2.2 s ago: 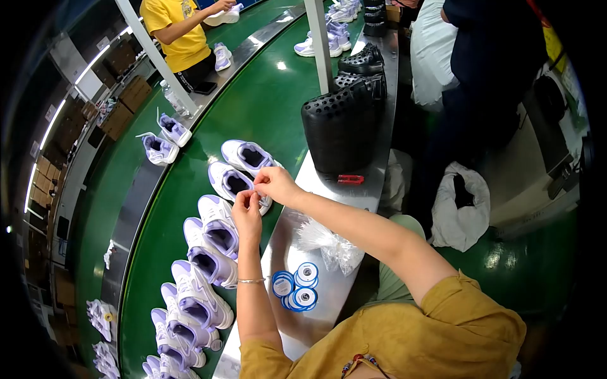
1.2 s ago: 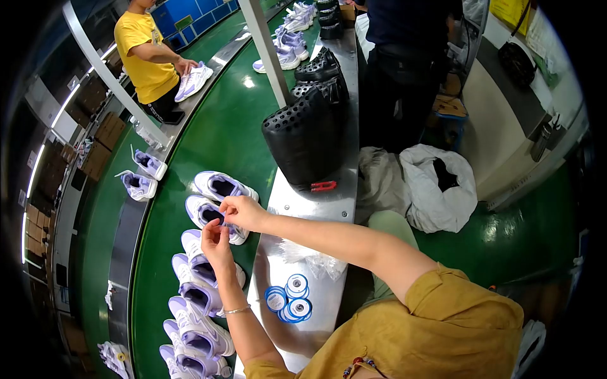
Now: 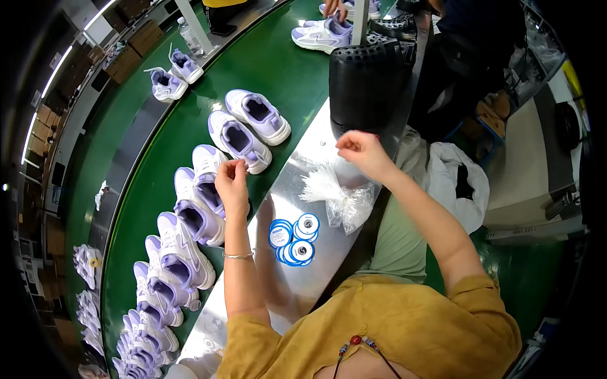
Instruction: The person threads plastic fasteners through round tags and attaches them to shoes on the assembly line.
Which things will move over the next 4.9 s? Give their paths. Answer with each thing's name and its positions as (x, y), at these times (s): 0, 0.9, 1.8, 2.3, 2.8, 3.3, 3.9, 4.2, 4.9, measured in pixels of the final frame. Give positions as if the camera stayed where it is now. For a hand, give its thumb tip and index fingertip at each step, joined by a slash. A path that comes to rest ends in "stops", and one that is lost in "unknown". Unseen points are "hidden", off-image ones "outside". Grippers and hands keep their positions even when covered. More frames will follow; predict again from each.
round blue and white tag: (251, 158) (267, 171) stops
round blue and white tag: (307, 225) hidden (311, 214) (301, 183) (307, 174) (323, 170) (339, 166) (356, 171) (394, 168)
thin clear plastic fastener: (337, 150) (320, 129) (328, 164) (316, 187) (317, 175) (322, 165) (326, 168) (330, 171) (355, 170)
left hand: (238, 161)/(240, 164) (342, 201)/(344, 184) (308, 212)/(302, 202) (297, 184)/(296, 185) (301, 177)/(300, 181) (299, 169)/(309, 174) (320, 174)/(317, 174) (325, 175)/(322, 173) (348, 166)/(345, 170)
right hand: (341, 151)/(338, 149) (320, 126)/(321, 125) (329, 172)/(329, 174) (319, 188)/(322, 191) (322, 174)/(325, 177) (327, 168)/(327, 169) (332, 171)/(330, 171) (335, 178)/(331, 178) (364, 178)/(358, 173)

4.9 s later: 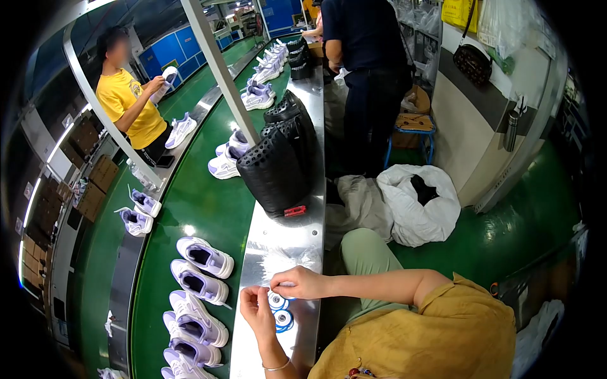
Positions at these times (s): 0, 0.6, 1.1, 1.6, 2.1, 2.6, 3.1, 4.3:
round blue and white tag: (286, 285) (322, 289) (364, 270) (366, 267) (366, 267) (364, 266) (362, 265) (358, 262)
thin clear plastic fastener: (269, 289) (306, 287) (352, 267) (354, 265) (354, 266) (351, 265) (349, 265) (345, 262)
left hand: (263, 288)/(262, 292) (284, 359)/(290, 332) outside/(308, 372) outside/(297, 368) outside/(315, 362) (265, 368)/(314, 355) (275, 366)/(291, 356) (273, 350)/(286, 338)
right hand: (278, 292)/(273, 289) (312, 289)/(311, 286) (355, 270)/(355, 269) (358, 267)/(358, 267) (357, 267)/(358, 267) (355, 266)/(356, 265) (354, 266)/(354, 264) (350, 262)/(350, 261)

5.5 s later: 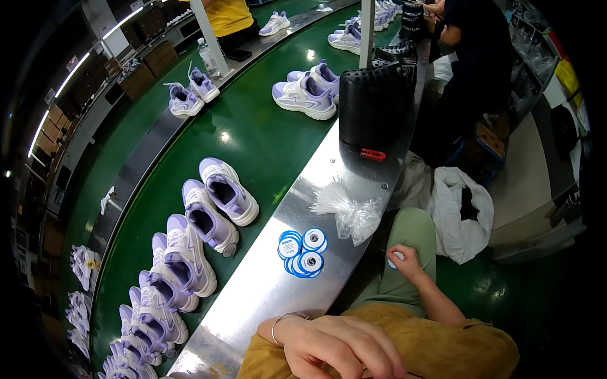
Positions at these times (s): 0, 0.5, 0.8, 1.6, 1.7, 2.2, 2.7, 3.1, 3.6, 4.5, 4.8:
round blue and white tag: hidden (395, 256) (394, 255) (394, 253) (394, 252) (393, 250) (393, 248) (395, 246) (397, 244) stops
thin clear plastic fastener: hidden (383, 250) (383, 248) (382, 245) (382, 245) (381, 242) (383, 240) (384, 239) (387, 237) (387, 233) (387, 232)
left hand: outside outside/(353, 376) outside/(359, 373) (331, 376)/(367, 366) (334, 373)/(363, 363) (317, 371)/(385, 350) (322, 359)/(385, 338) (334, 356)/(377, 335) (339, 350)/(386, 326) (364, 322)/(397, 304) (381, 307)/(403, 294)

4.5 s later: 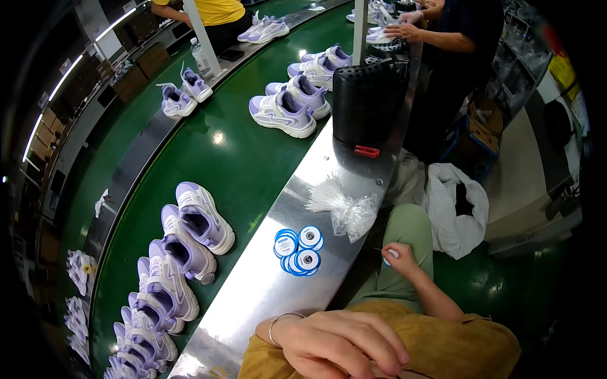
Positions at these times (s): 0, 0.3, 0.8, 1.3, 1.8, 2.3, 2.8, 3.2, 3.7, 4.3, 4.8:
round blue and white tag: (390, 257) (390, 255) (391, 253) (391, 251) (391, 248) (391, 246) (391, 243) (392, 242) (399, 234) (398, 206) (396, 189)
thin clear plastic fastener: (379, 249) (379, 248) (380, 246) (380, 244) (380, 241) (380, 240) (380, 237) (381, 235) (389, 228) (385, 195) (385, 179)
left hand: outside/(364, 378) outside/(372, 368) outside/(384, 369) (353, 372)/(379, 365) (328, 367)/(363, 355) (322, 366)/(369, 341) (321, 353)/(359, 320) (318, 357)/(349, 331) (365, 274)/(359, 260) (299, 126)/(297, 125) (299, 119)/(300, 121)

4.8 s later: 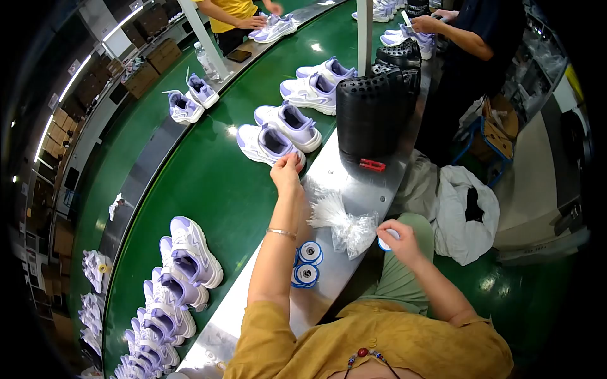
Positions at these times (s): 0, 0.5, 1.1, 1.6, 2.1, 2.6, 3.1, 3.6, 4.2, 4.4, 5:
white and purple sneaker: (269, 146) (266, 152) (262, 147) (262, 146) (260, 142) (258, 140) (255, 136) (254, 132) (253, 129) stops
round blue and white tag: (387, 240) (319, 174) (291, 167) hidden hidden hidden hidden hidden hidden hidden hidden
thin clear plastic fastener: (377, 227) (305, 171) (284, 163) (279, 150) (284, 149) (277, 151) (274, 152) (273, 151) (272, 149) stops
left hand: (290, 154)/(292, 155) (279, 168)/(282, 170) (279, 166)/(281, 167) (269, 159)/(271, 158) (278, 155)/(281, 156) (273, 156)/(275, 154) (275, 154)/(271, 146) (275, 154)/(270, 143) (274, 153)/(270, 141) (273, 152)/(268, 140) (276, 149)/(270, 136)
right hand: (378, 231)/(379, 230) (312, 173)/(311, 172) (288, 162)/(289, 163) (289, 151)/(289, 147) (285, 147)/(284, 147) (279, 148)/(280, 149) (278, 151)/(279, 152) (278, 153)/(279, 152) (278, 151)/(279, 150) stops

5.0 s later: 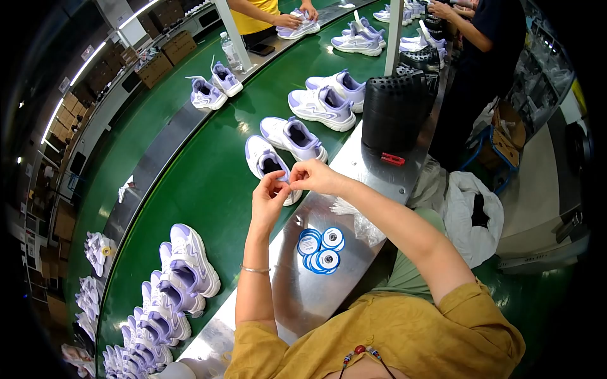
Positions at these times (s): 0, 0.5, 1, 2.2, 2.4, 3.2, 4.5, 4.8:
white and purple sneaker: (268, 162) (267, 159) (267, 156) (263, 148) stops
round blue and white tag: (333, 238) (333, 238) (333, 238) (333, 238) (333, 238) (333, 238) (357, 147) (359, 144)
thin clear plastic fastener: hidden hidden hidden hidden (364, 153) (367, 120) (360, 166) (359, 160)
left hand: (290, 189)/(285, 174) (290, 185)/(284, 170) (290, 183)/(283, 170) (274, 177)/(263, 168) (335, 186)/(333, 177) (383, 195)/(380, 180) (348, 164)/(348, 163) (348, 159)/(347, 160)
right hand: (292, 188)/(295, 186) (292, 188)/(295, 185) (292, 186)/(294, 184) (357, 135)/(354, 133) (367, 149)/(367, 148) (369, 112)/(369, 114) (365, 164)/(367, 168) (364, 156)/(367, 160)

